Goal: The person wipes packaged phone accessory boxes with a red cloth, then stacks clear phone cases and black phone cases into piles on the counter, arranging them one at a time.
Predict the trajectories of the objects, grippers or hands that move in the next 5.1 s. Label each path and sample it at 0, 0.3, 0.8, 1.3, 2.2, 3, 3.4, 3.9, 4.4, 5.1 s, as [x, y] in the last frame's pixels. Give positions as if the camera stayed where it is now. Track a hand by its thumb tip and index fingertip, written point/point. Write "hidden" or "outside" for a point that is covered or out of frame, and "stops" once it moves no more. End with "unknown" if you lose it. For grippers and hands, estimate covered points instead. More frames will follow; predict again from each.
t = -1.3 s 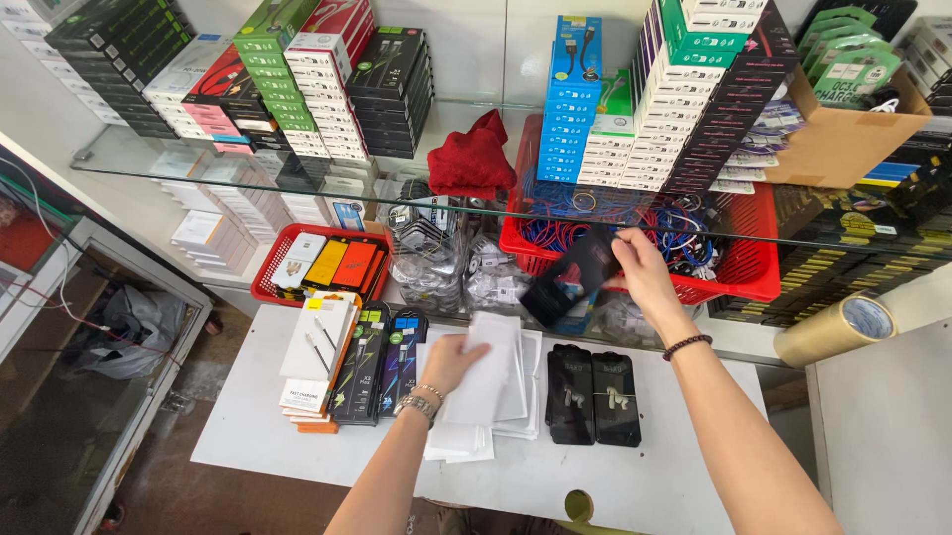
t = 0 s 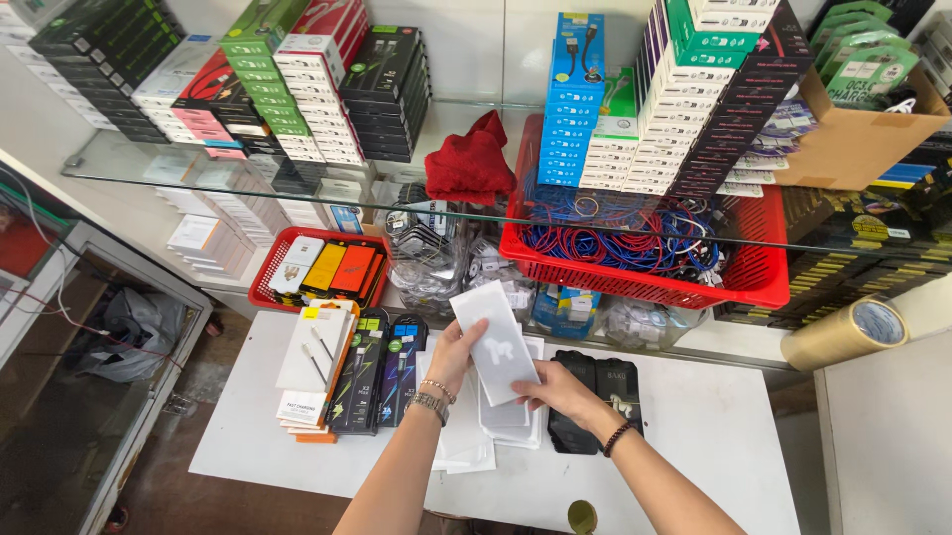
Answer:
translucent white sleeve: [495, 342] [500, 356] [503, 391] [439, 398] [445, 409] [445, 409] [445, 409] [445, 409] [445, 409] hidden
black glass screen protector: [498, 348] [500, 362] [504, 389] [578, 402] [577, 414] [577, 414] [577, 414] [577, 414] [577, 414] hidden
translucent white sleeve: hidden [492, 442] [492, 442] [492, 442] [518, 358] [527, 407] [546, 383] [554, 358] [546, 372] [456, 396]
black glass screen protector: hidden hidden hidden [501, 382] [512, 360] [535, 391] [547, 379] [547, 353] [536, 359] [580, 399]
translucent white sleeve: hidden hidden hidden hidden hidden hidden [510, 378] [511, 418] stops
black glass screen protector: hidden hidden hidden hidden hidden hidden [510, 381] [509, 417] stops
left hand: [485, 323]/[487, 316] [507, 335]/[507, 339] [522, 358]/[516, 357] [440, 376]/[412, 332] [503, 346]/[496, 337] [519, 347]/[523, 343] [503, 336]/[509, 334] [546, 337]/[551, 338] [544, 349]/[534, 347] [447, 371]/[425, 346]
right hand: [512, 383]/[512, 378] [542, 320]/[544, 309] [539, 330]/[536, 324] [579, 340]/[578, 335] [526, 394]/[522, 380] [542, 335]/[551, 329] [557, 333]/[563, 328] [567, 302]/[570, 300] [575, 324]/[572, 317] [574, 345]/[575, 337]

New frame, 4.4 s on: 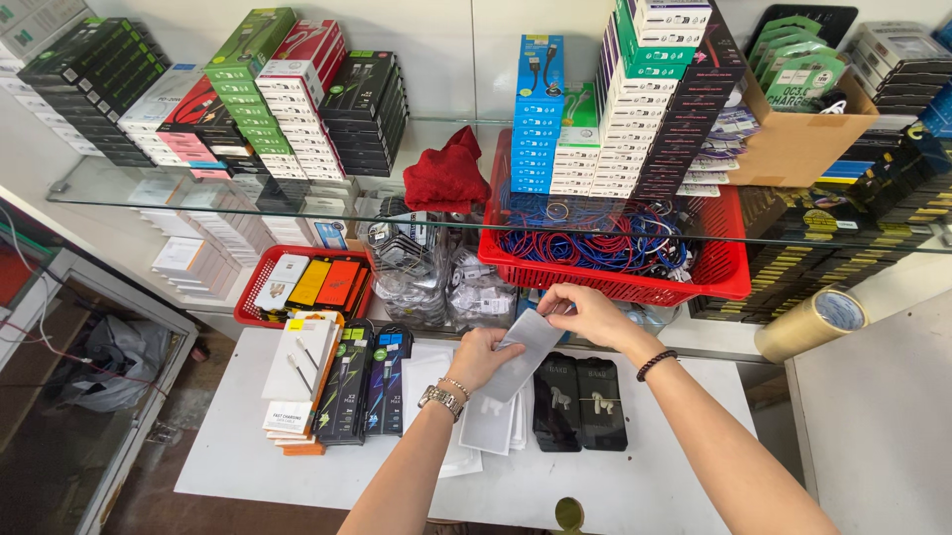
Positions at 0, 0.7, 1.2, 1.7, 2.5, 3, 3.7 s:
translucent white sleeve: [516, 357] [438, 393] [426, 382] [426, 382] [426, 382] hidden hidden
black glass screen protector: [516, 357] [562, 396] [553, 402] [553, 402] [553, 402] hidden hidden
translucent white sleeve: [488, 419] [488, 419] [492, 390] [501, 378] [495, 376] [434, 391] [429, 402]
black glass screen protector: [488, 419] [488, 419] [492, 394] [501, 380] [495, 376] [555, 382] [548, 400]
left hand: [523, 347]/[515, 346] [432, 375]/[411, 353] [491, 394]/[466, 374] [499, 377]/[497, 372] [500, 369]/[498, 364] [433, 376]/[411, 358] [491, 368]/[482, 340]
right hand: [551, 321]/[548, 315] [554, 344]/[554, 337] [547, 415]/[543, 389] [529, 329]/[526, 330] [529, 340]/[527, 342] [554, 331]/[556, 332] [572, 352]/[588, 334]

